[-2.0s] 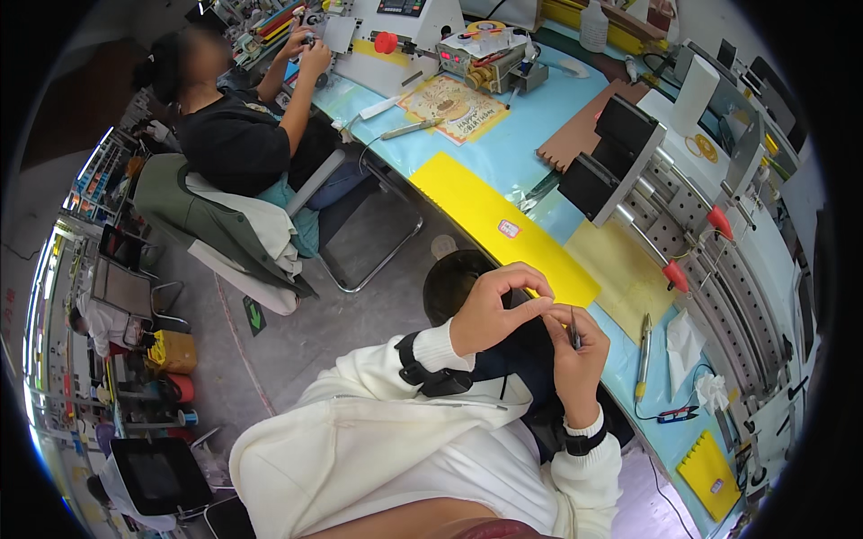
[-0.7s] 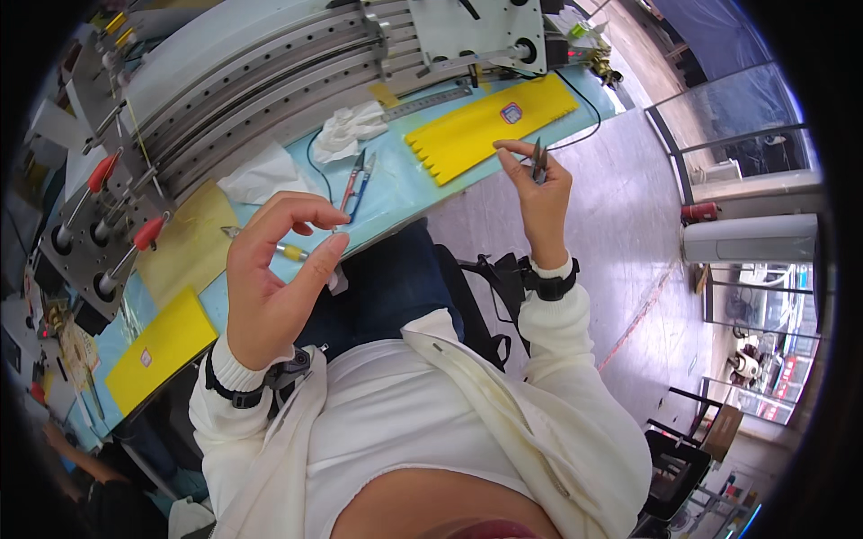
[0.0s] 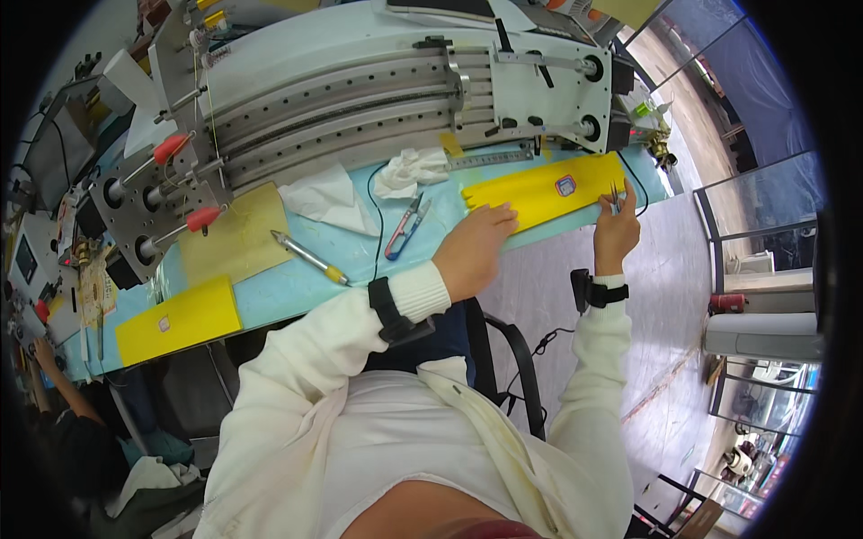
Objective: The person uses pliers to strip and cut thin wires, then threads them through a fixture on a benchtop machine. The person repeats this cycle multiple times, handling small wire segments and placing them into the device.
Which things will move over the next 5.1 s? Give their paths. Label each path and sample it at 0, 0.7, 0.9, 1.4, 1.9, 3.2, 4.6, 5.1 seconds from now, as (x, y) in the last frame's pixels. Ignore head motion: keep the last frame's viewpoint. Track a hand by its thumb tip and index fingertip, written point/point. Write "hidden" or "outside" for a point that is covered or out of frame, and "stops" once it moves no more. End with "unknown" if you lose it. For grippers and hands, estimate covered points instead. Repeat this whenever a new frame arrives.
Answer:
small metal tweezer-like pliers: (615, 199) (605, 177) (534, 188) (511, 146) (547, 96) (559, 103) (289, 170) (429, 258)
left hand: (494, 251)/(515, 228) (493, 231)/(506, 211) (502, 211)/(505, 203) (443, 174)/(445, 167) (340, 230)/(349, 227) (295, 219)/(302, 218) (289, 250)/(289, 243) (361, 251)/(370, 240)
right hand: (599, 184)/(621, 167) (589, 183)/(600, 167) (516, 205)/(530, 173) (478, 189)/(510, 154) (516, 118)/(531, 88) (541, 109)/(542, 81) (272, 186)/(266, 168) (413, 239)/(363, 185)

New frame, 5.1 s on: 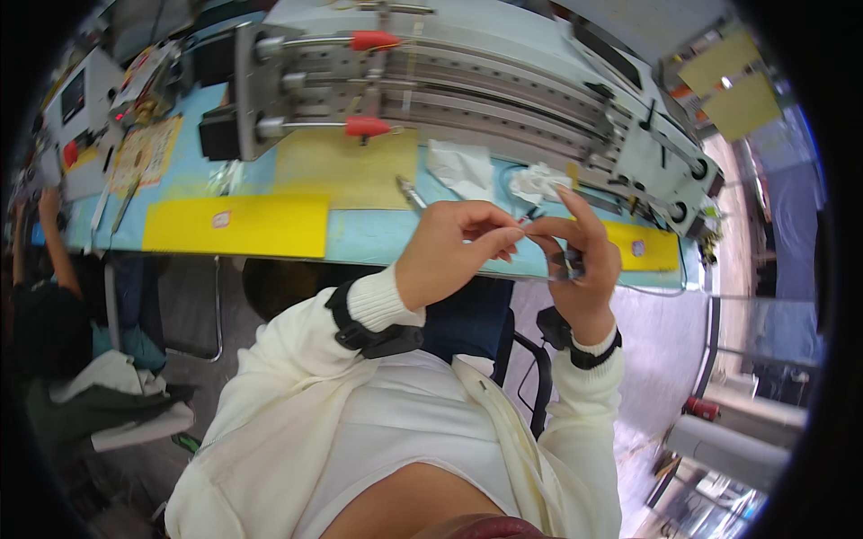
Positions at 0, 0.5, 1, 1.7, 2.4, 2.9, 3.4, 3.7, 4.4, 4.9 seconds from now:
small metal tweezer-like pliers: (572, 263) (665, 224) (672, 297) (665, 269) (663, 259) (661, 248) (666, 201) (638, 221) (662, 184) (679, 135)
left hand: (509, 233)/(514, 226) (549, 207)/(548, 178) (572, 264)/(580, 251) (574, 278)/(580, 266) (579, 275)/(580, 266) (628, 269)/(621, 260) (604, 211)/(598, 209) (592, 197)/(579, 200) (520, 169)/(522, 169) (481, 98)/(484, 100)
right hand: (548, 241)/(561, 183) (647, 209)/(675, 199) (660, 281)/(675, 280) (651, 250)/(667, 239) (654, 242)/(673, 222) (635, 232)/(655, 202) (611, 214)/(630, 174) (603, 200)/(619, 157) (641, 172)/(662, 125) (658, 128)/(670, 92)

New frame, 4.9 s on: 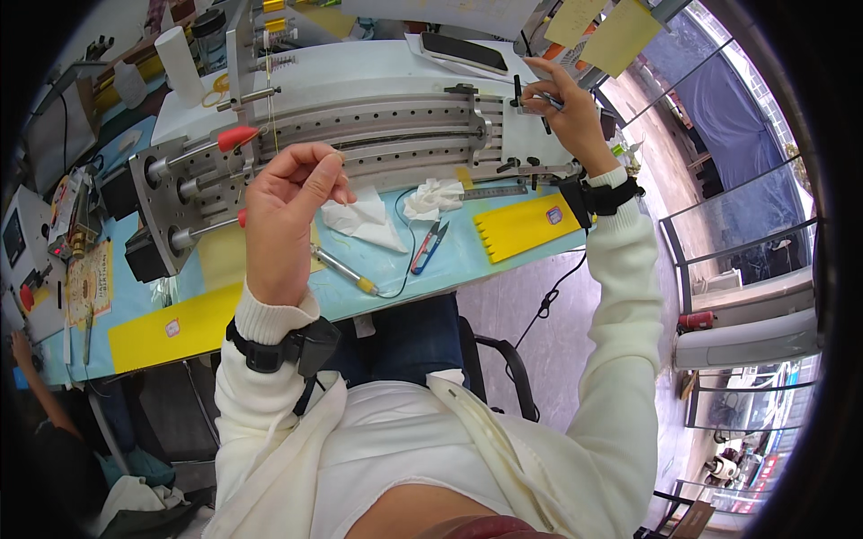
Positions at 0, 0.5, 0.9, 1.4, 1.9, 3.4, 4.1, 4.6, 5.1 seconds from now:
small metal tweezer-like pliers: (550, 98) (418, 167) (304, 104) (475, 199) (585, 155) (343, 97) (333, 73) (369, 129) (324, 182)
left hand: (332, 160)/(338, 159) (273, 193)/(278, 188) (290, 174)/(287, 166) (407, 196)/(410, 189) (431, 156)/(425, 138) (298, 193)/(291, 190) (301, 146)/(288, 149) (281, 174)/(273, 172) (280, 158)/(274, 163)
right hand: (529, 101)/(528, 62) (393, 176)/(385, 147) (290, 117)/(299, 99) (448, 186)/(422, 126) (559, 145)/(578, 122) (299, 130)/(315, 130) (307, 92)/(335, 86) (321, 135)/(334, 133) (291, 198)/(307, 196)

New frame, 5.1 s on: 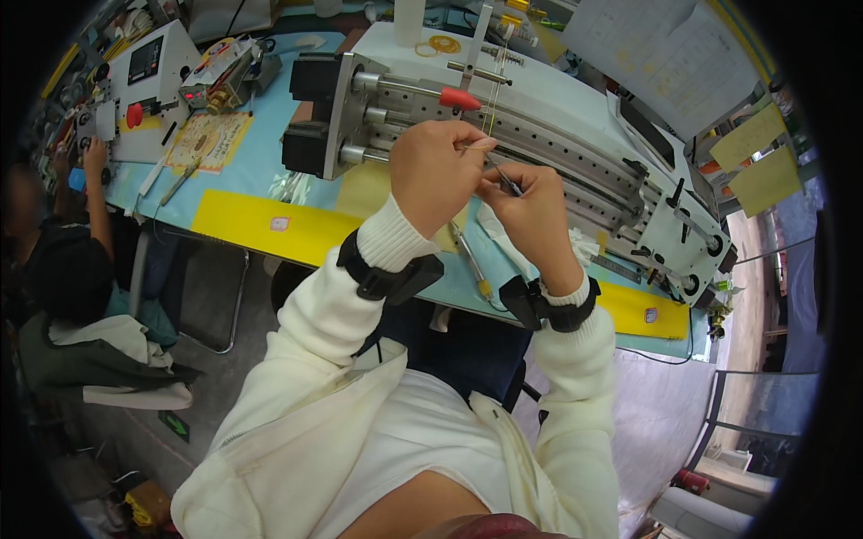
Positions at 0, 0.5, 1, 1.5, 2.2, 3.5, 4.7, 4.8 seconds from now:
small metal tweezer-like pliers: (508, 182) (552, 210) (513, 234) (535, 190) (556, 191) (581, 249) (540, 332) (539, 333)
left hand: (483, 140)/(473, 140) (464, 86)/(453, 90) (443, 221)/(433, 209) (477, 221)/(473, 240) (462, 221)/(463, 209) (431, 168)/(419, 168) (202, 262)/(235, 260) (199, 261)/(234, 257)
right hand: (475, 178)/(486, 185) (513, 199)/(515, 196) (486, 227)/(489, 214) (502, 181)/(508, 179) (525, 188)/(533, 184) (547, 223)/(554, 220) (508, 315)/(512, 314) (508, 315)/(512, 314)

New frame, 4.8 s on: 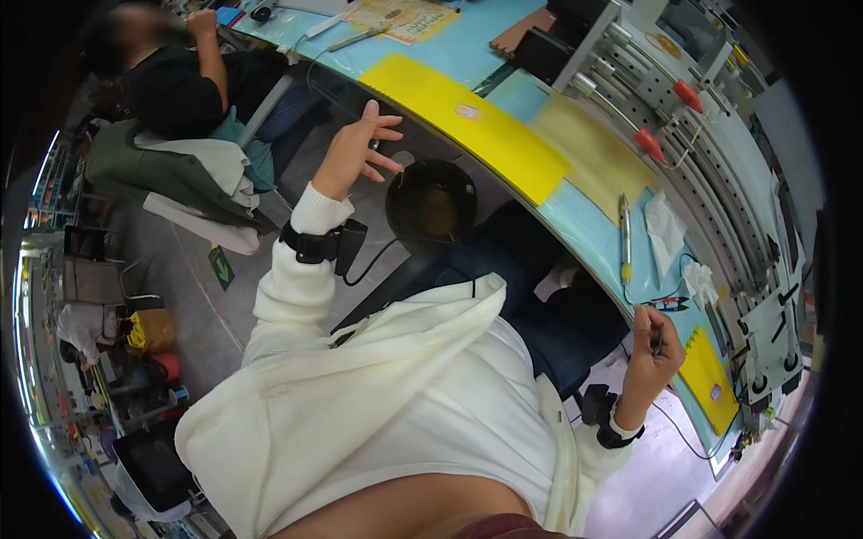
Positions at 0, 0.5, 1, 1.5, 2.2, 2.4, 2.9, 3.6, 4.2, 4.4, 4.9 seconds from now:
small metal tweezer-like pliers: (655, 340) (638, 330) (634, 329) (634, 333) (634, 339) stops
bunch of thin yellow wire scraps: hidden hidden hidden hidden (600, 214) (595, 213) (585, 210) (571, 207) (598, 193) (607, 188) (598, 194)
left hand: (371, 101)/(399, 121) (590, 188)/(586, 161) (600, 169)/(594, 165) (578, 218)/(571, 183) (591, 216)/(586, 205) (597, 226)/(586, 204) (575, 209)/(572, 203) (560, 215)/(552, 204) (595, 198)/(590, 188) (603, 194)/(601, 188) (591, 208)/(582, 195)
right hand: (640, 308)/(642, 309) (622, 304)/(627, 305) (619, 307)/(623, 307) (617, 312)/(622, 310) (619, 316)/(624, 316) unknown

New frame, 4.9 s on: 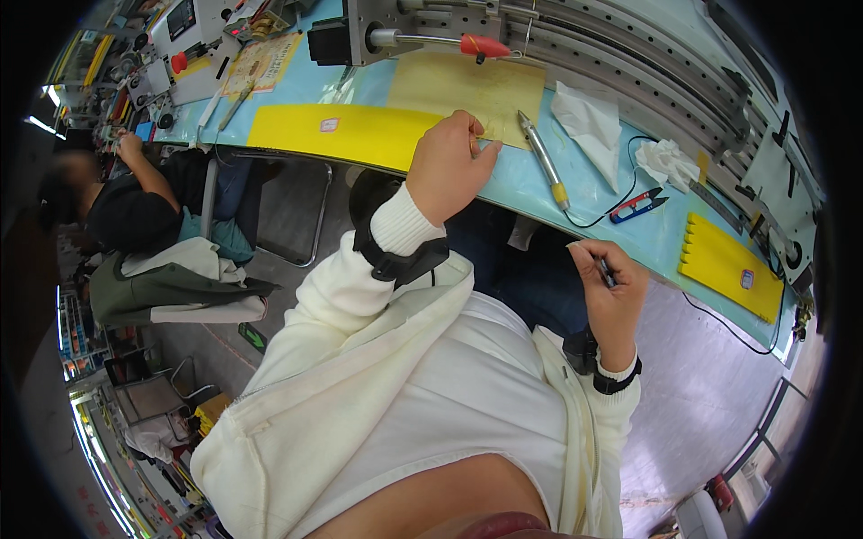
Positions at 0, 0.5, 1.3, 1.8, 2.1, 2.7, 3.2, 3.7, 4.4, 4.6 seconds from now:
small metal tweezer-like pliers: (604, 271) (606, 275) (610, 236) (614, 236) (608, 228) (610, 234) (611, 234) (562, 180) (580, 196) (585, 197)
bunch of thin yellow wire scraps: (487, 128) (486, 136) (326, 180) (340, 201) (339, 194) (342, 190) (335, 175) (323, 147) (344, 200) (347, 204)
left hand: (491, 145)/(477, 136) (483, 149)/(473, 144) (320, 190)/(324, 198) (330, 192)/(331, 193) (327, 195)/(327, 195) (329, 187)/(326, 189) (336, 188)/(325, 178) (345, 134)/(341, 144) (343, 199)/(336, 200) (342, 193)/(339, 198)
right hand: (574, 251)/(580, 249) (576, 254)/(582, 252) (579, 218)/(586, 226) (579, 219)/(584, 221) (572, 211)/(579, 213) (575, 217)/(580, 218) (575, 219)/(580, 220) (540, 169)/(538, 158) (545, 179)/(551, 179) (550, 181)/(556, 179)

